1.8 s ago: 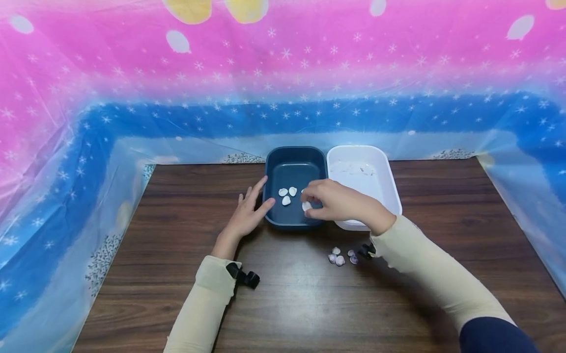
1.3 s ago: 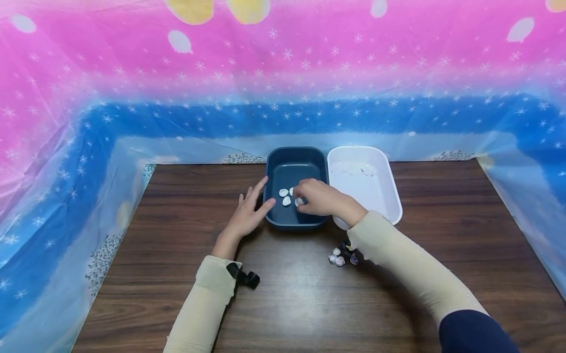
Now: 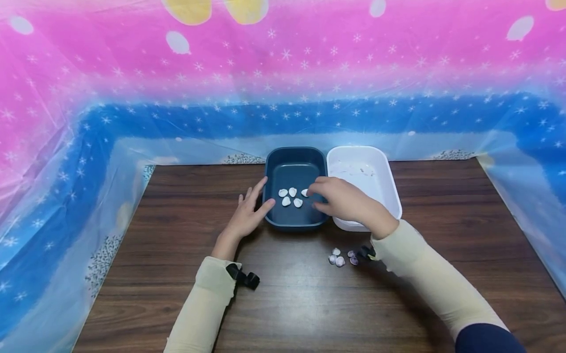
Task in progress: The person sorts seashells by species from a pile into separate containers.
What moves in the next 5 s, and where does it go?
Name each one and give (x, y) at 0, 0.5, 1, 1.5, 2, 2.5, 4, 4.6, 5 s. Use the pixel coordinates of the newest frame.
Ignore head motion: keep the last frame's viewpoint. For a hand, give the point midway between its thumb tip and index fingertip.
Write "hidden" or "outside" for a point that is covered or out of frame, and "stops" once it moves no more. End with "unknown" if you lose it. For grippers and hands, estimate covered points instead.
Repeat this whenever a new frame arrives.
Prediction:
small purple seashell: (354, 261) (354, 261) (354, 261) (354, 261) (354, 261) (352, 260) (346, 185) (341, 184) (341, 187)
right hand: (304, 201) (330, 220) (343, 256) (346, 258) (344, 259) (343, 259) (335, 186) stops

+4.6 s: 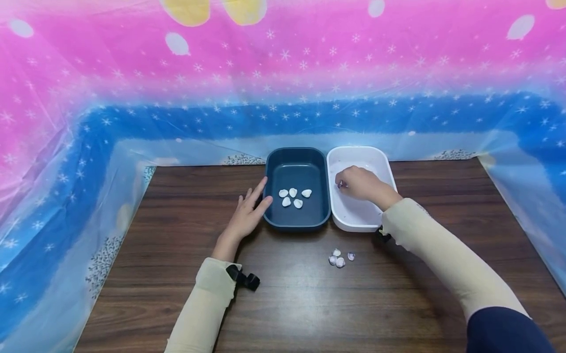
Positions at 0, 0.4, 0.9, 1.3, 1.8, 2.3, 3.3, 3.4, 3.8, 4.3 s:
small purple seashell: (351, 256) (351, 256) (351, 256) (351, 256) (350, 254) (351, 251) (356, 197) (356, 195) (354, 188) (350, 188)
right hand: (331, 187) (331, 184) (338, 206) (342, 245) (344, 253) (342, 251) (345, 200) (344, 198) (342, 192) (342, 187)

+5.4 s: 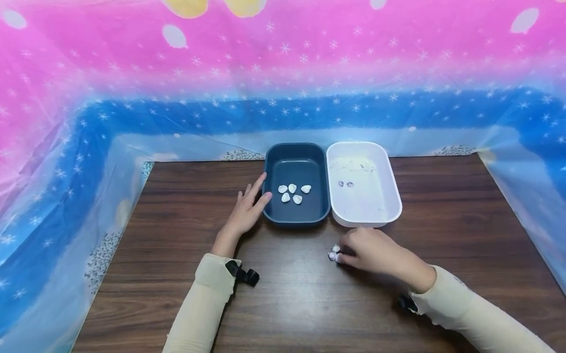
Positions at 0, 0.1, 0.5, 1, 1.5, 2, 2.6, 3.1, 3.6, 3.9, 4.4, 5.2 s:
pale lilac seashell: (339, 258) (340, 257) (341, 256) (345, 255) (348, 238) (360, 207) (363, 190) (360, 185) stops
pale lilac seashell: (336, 248) (336, 248) (336, 248) (336, 248) (336, 248) (336, 248) (336, 248) (336, 248) (336, 248) (336, 248) (336, 248) (355, 252)
right hand: (334, 254) (334, 256) (335, 255) (343, 254) (341, 241) (349, 211) (357, 195) (348, 187) (337, 199) (330, 235) (325, 248) (348, 251)

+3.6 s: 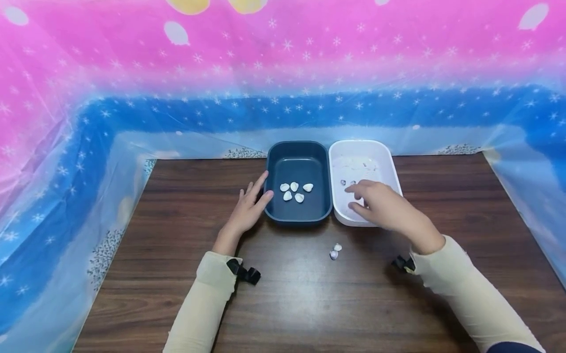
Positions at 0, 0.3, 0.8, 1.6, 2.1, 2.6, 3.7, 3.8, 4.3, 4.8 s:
pale lilac seashell: (338, 247) (338, 247) (338, 248) (357, 251) (373, 225) (372, 198) hidden hidden (362, 193) (362, 193)
right hand: (340, 198) (331, 234) (327, 248) (350, 250) (360, 224) (358, 198) (348, 195) (344, 200) (327, 244) (327, 256)

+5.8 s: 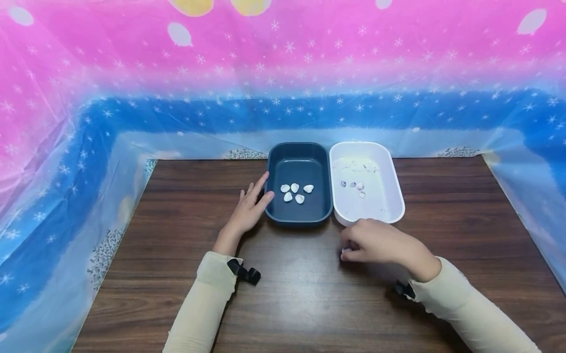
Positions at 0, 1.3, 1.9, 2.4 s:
pale lilac seashell: (345, 252) (354, 200) (350, 190) (348, 191)
right hand: (339, 251) (342, 203) (338, 190) (337, 189)

